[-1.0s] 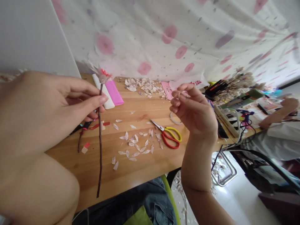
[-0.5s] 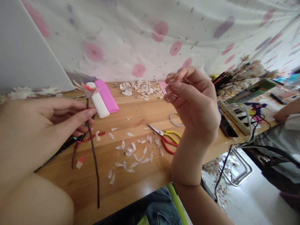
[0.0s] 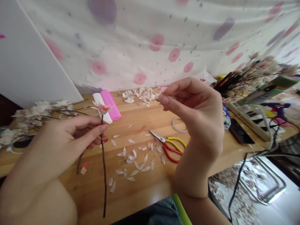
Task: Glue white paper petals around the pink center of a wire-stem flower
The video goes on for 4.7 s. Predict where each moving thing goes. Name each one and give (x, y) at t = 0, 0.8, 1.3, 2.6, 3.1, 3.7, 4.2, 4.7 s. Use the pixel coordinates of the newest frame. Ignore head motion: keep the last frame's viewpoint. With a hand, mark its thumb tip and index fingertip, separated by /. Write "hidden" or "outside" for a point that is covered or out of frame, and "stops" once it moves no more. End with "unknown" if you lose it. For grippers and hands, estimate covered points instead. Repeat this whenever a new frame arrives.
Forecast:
pink and white paper flower on wire stem: (102, 111) (112, 108) (113, 107) (116, 109) (109, 104) (108, 105) (121, 111) (127, 113)
white paper petal: (158, 98) (127, 110) (121, 113) (120, 108) (111, 109) (110, 110) hidden hidden
left hand: (104, 127)/(105, 123) (121, 126)/(122, 129) (124, 125)/(120, 132) (127, 130)/(122, 134) (122, 126)/(118, 135) (115, 131)/(118, 137) (128, 132)/(126, 139) (136, 131)/(133, 139)
right hand: (157, 97)/(166, 96) (135, 110)/(128, 113) (131, 112)/(125, 116) (129, 108)/(135, 104) (120, 122)/(107, 113) (119, 131)/(105, 122) (114, 126)/(113, 103) (124, 120)/(111, 127)

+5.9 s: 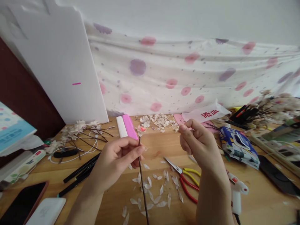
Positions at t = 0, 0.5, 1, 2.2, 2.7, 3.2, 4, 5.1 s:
pink and white paper flower on wire stem: (140, 132) (127, 127) (140, 131) (148, 139) (149, 140) (151, 141) (153, 144) (155, 146)
left hand: (147, 147)/(143, 153) (134, 141)/(131, 144) (146, 145)/(143, 150) (154, 156)/(151, 161) (154, 160)/(150, 166) (155, 159)/(152, 163) (159, 163)/(156, 168) (160, 163)/(158, 168)
right hand: (179, 124)/(184, 135) (191, 128)/(191, 129) (178, 150)/(160, 137) (175, 176)/(147, 148) (172, 171)/(145, 145) (159, 147)/(159, 143) (161, 147)/(162, 145) (164, 143)/(166, 146)

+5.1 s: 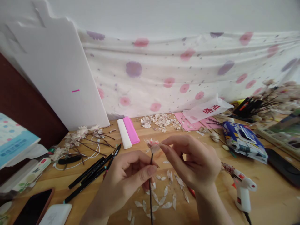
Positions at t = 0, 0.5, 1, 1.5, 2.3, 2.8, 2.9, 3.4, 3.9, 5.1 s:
pink and white paper flower on wire stem: (153, 147) (152, 145) (148, 142) (155, 157) (153, 156) (150, 144) (150, 145) (161, 154) (150, 144) (149, 152)
left hand: (159, 165)/(157, 170) (157, 164)/(154, 170) (153, 157)/(153, 165) (144, 160)/(151, 175) (148, 157)/(146, 178) (154, 158)/(155, 168) (155, 160)/(156, 168) (162, 172)/(167, 185) (151, 163)/(154, 170) (150, 171)/(157, 180)
right hand: (161, 144)/(163, 146) (165, 141)/(167, 145) (143, 159)/(162, 166) (148, 162)/(170, 169) (149, 167)/(167, 164) (148, 161)/(167, 163) (147, 159)/(166, 162) (157, 174)/(161, 160) (164, 156)/(156, 141) (147, 165)/(146, 166)

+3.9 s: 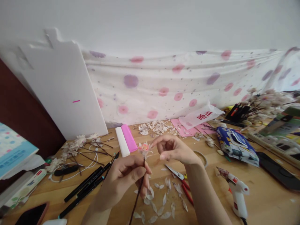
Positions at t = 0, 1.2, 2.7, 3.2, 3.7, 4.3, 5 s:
pink and white paper flower on wire stem: (145, 150) (143, 156) (127, 144) (128, 146) (143, 158) (158, 172) (162, 174)
white hot glue gun with red pattern: (236, 186) (236, 186) (236, 186) (236, 186) (229, 185) hidden hidden
left hand: (146, 167)/(149, 174) (145, 173)/(151, 183) (128, 152)/(134, 154) (122, 155)/(129, 155) (150, 180)/(150, 180) (168, 204)/(160, 204) (172, 206)/(166, 208)
right hand: (158, 161)/(151, 148) (141, 168)/(141, 169) (158, 131)/(166, 148) unknown

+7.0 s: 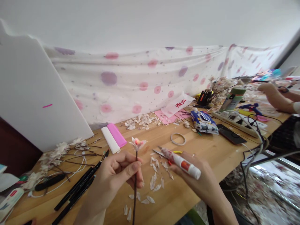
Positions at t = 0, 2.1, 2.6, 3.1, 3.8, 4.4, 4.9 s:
pink and white paper flower on wire stem: (137, 144) hidden hidden (96, 139) (99, 138) (97, 140) (112, 132)
white hot glue gun with red pattern: (180, 162) (205, 152) stops
white paper petal: hidden (153, 165) (153, 164) (155, 158) (166, 157) (162, 141) (134, 135)
right hand: (170, 163)/(180, 169) (150, 164)/(152, 164) (150, 164)/(153, 163) (155, 155)/(158, 156) (166, 158)/(168, 158) (163, 141)/(163, 137) (138, 133)/(132, 130)

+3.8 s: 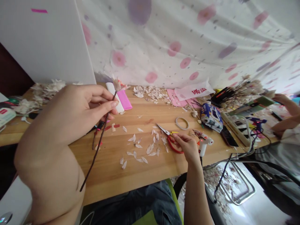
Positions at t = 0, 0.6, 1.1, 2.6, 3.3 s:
pink and white paper flower on wire stem: (117, 86) (117, 87) (146, 83) (157, 93) (157, 89)
white paper petal: (171, 134) (184, 119) (189, 96) (164, 91) (161, 90)
left hand: (113, 101)/(113, 101) (117, 104)/(117, 105) (155, 99)/(146, 106) (166, 104)/(159, 112) (165, 103)/(159, 112)
right hand: (172, 135)/(171, 135) (186, 118)/(187, 115) (186, 96)/(199, 85) (167, 95)/(169, 92) (177, 97)/(174, 96)

